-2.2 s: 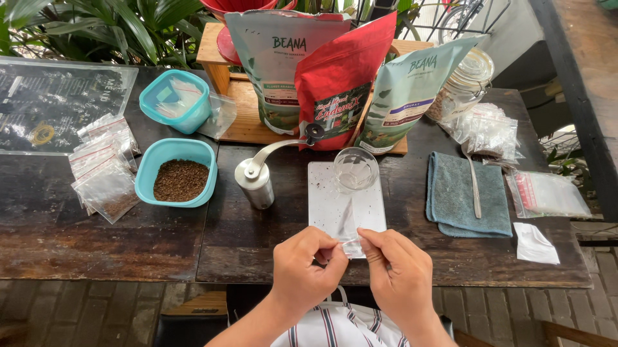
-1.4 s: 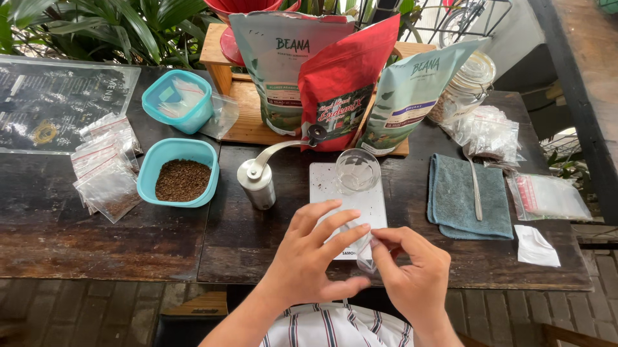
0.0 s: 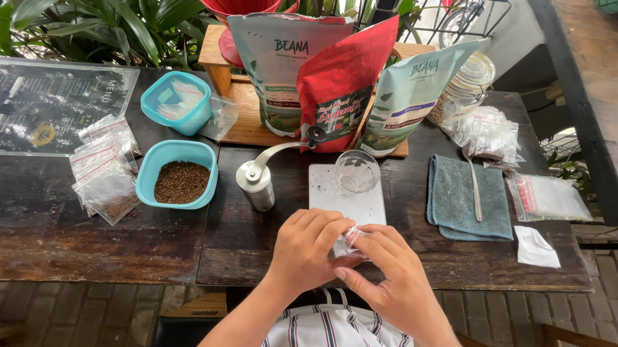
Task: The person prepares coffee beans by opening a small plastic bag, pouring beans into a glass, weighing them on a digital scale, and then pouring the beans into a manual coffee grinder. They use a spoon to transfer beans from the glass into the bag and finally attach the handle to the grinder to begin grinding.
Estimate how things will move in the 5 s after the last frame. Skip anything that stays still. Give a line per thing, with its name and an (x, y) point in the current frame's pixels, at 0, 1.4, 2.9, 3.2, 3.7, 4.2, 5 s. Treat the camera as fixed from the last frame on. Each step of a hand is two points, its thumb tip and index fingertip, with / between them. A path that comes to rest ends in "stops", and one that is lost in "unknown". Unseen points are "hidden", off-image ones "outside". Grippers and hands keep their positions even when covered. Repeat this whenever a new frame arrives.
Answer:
small clear zip bag: (348, 242) (352, 233) (362, 244) (358, 246) (364, 243) (371, 245) (413, 171)
left hand: (366, 253)/(349, 226) (372, 241)/(360, 211) (397, 272)/(375, 230) (389, 287)/(377, 232) (387, 289)/(378, 227) (392, 288)/(381, 231) (367, 206)/(327, 144)
right hand: (340, 270)/(349, 240) (350, 263)/(367, 232) (356, 269)/(349, 241) (363, 263)/(352, 241) (362, 249)/(358, 243) (355, 255)/(354, 244) (403, 178)/(405, 167)

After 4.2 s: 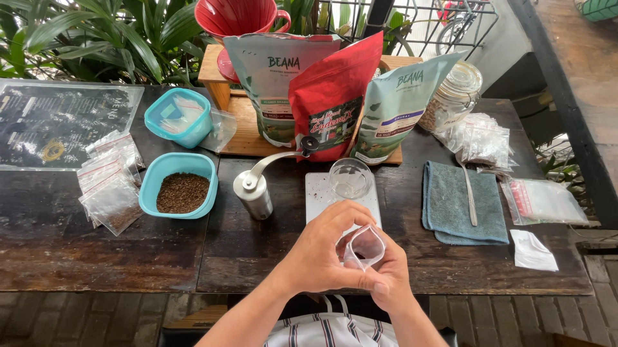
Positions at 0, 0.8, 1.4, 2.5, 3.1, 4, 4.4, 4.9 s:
small clear zip bag: (363, 249) (404, 176) (391, 172) (379, 192) (371, 193) (362, 189) (364, 194) (356, 196)
small clear glass: (350, 180) (350, 180) (345, 182) (344, 196) (343, 198) stops
left hand: (382, 289)/(372, 235) (361, 212)/(321, 153) (364, 204)/(341, 159) (365, 218)/(349, 168) stops
right hand: (349, 259)/(348, 249) (395, 184)/(397, 173) (389, 177)/(395, 177) (390, 189)/(387, 175) (365, 207)/(391, 183) (360, 192)/(362, 180) (369, 192)/(360, 187) (364, 191)/(356, 189)

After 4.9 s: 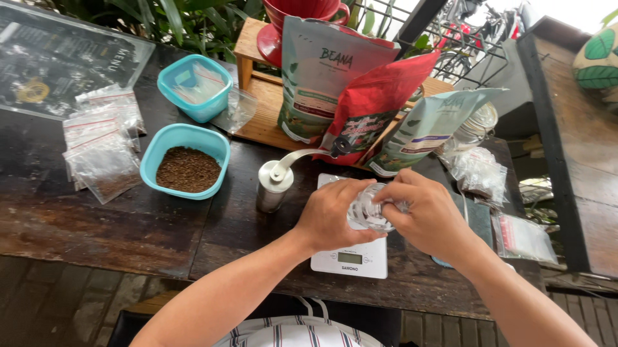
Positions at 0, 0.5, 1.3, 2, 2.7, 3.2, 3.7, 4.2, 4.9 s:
small clear zip bag: (377, 207) (383, 204) (388, 205) stops
right hand: (385, 204)/(378, 201) (392, 201)/(389, 178) (375, 200)/(382, 189) (388, 192)/(383, 192) (389, 200)/(382, 198) (384, 197)/(387, 198) (384, 207)/(387, 209) stops

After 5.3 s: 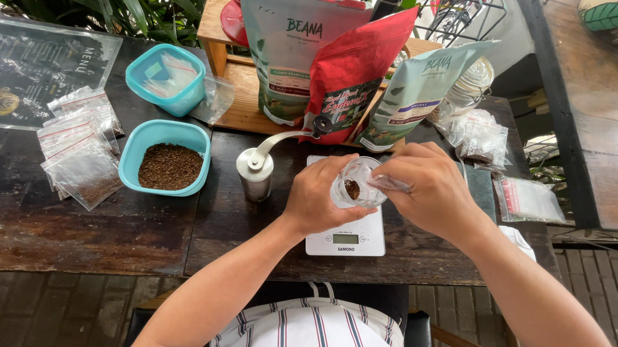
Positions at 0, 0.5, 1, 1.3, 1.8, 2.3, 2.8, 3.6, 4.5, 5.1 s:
small clear zip bag: (380, 180) (381, 180) (382, 179) (389, 174) (401, 173) (403, 182) (436, 208) (425, 212) (405, 198) (407, 200)
small clear glass: (359, 184) (359, 184) (359, 184) (359, 183) (357, 179) (356, 176) (356, 178) (354, 173) (350, 168) (351, 167)
left hand: (372, 207)/(358, 154) (373, 207)/(358, 155) (375, 208)/(357, 154) (373, 207)/(357, 154) (372, 204)/(352, 150) (370, 200)/(349, 149) (369, 202)/(350, 152) (367, 194)/(344, 148) (366, 188)/(338, 144) (363, 209)/(320, 146)
right hand: (377, 177)/(376, 182) (375, 173)/(374, 179) (378, 172)/(373, 172) (390, 170)/(382, 170) (404, 177)/(411, 173) (401, 187)/(409, 182) (443, 220)/(445, 215) (428, 223)/(430, 216) (401, 207)/(404, 202) (406, 211)/(407, 206)

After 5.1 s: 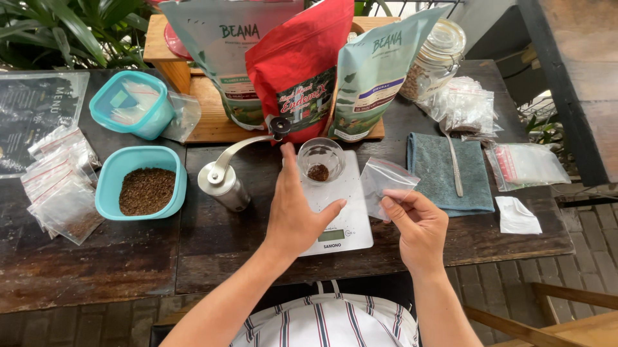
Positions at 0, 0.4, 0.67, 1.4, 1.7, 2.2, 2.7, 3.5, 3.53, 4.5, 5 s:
small clear zip bag: (386, 186) (393, 203) (414, 218) (401, 212) (396, 209) (388, 208) (383, 207) (386, 206) (386, 206) (395, 224) (395, 224)
left hand: (340, 203)/(285, 146) (374, 249)/(369, 238) (423, 208)/(417, 202) (430, 205)/(414, 175) (429, 240)/(431, 212) (435, 259)/(424, 216) (433, 259)/(420, 213) (431, 259)/(427, 216) (431, 259)/(427, 217) outside/(289, 240) (241, 207)/(171, 155)
right hand: (386, 198)/(387, 192) (399, 217)/(401, 210) (411, 223)/(415, 220) (430, 198)/(437, 190) (426, 198)/(440, 181) (423, 211)/(415, 201) (425, 210)/(419, 199) (437, 215)/(428, 202) (439, 215)/(431, 202) (350, 311)/(329, 238) (249, 182)/(221, 161)

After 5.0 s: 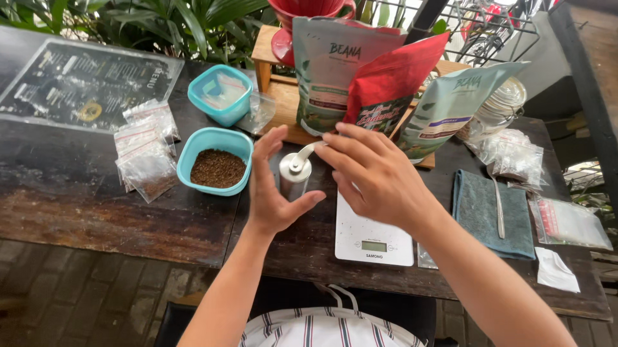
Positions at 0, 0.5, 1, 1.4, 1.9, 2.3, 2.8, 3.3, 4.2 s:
steel coffee grinder body: (294, 176) (296, 176) (297, 177) (298, 177) (293, 178) (293, 181) (290, 185) (292, 183) (303, 184)
metal crank handle with black knob: (312, 147) (306, 159) (307, 161) (313, 163) (384, 180) (463, 195) (471, 237) (486, 239) (488, 237)
left hand: (323, 193)/(278, 137) (317, 179)/(299, 155) (316, 178)/(299, 159) (315, 179)/(300, 160) (316, 180)/(300, 159) (315, 180)/(298, 158) (310, 182)/(293, 161) (315, 184)/(297, 161) (327, 193)/(316, 175)
right hand: (334, 173)/(318, 150) (310, 156)/(309, 157) (316, 159)/(298, 152) (322, 160)/(309, 149) (395, 187)/(377, 155) (470, 210)/(470, 198) (479, 240)/(479, 238) (476, 229)/(486, 225) (299, 196)/(314, 155)

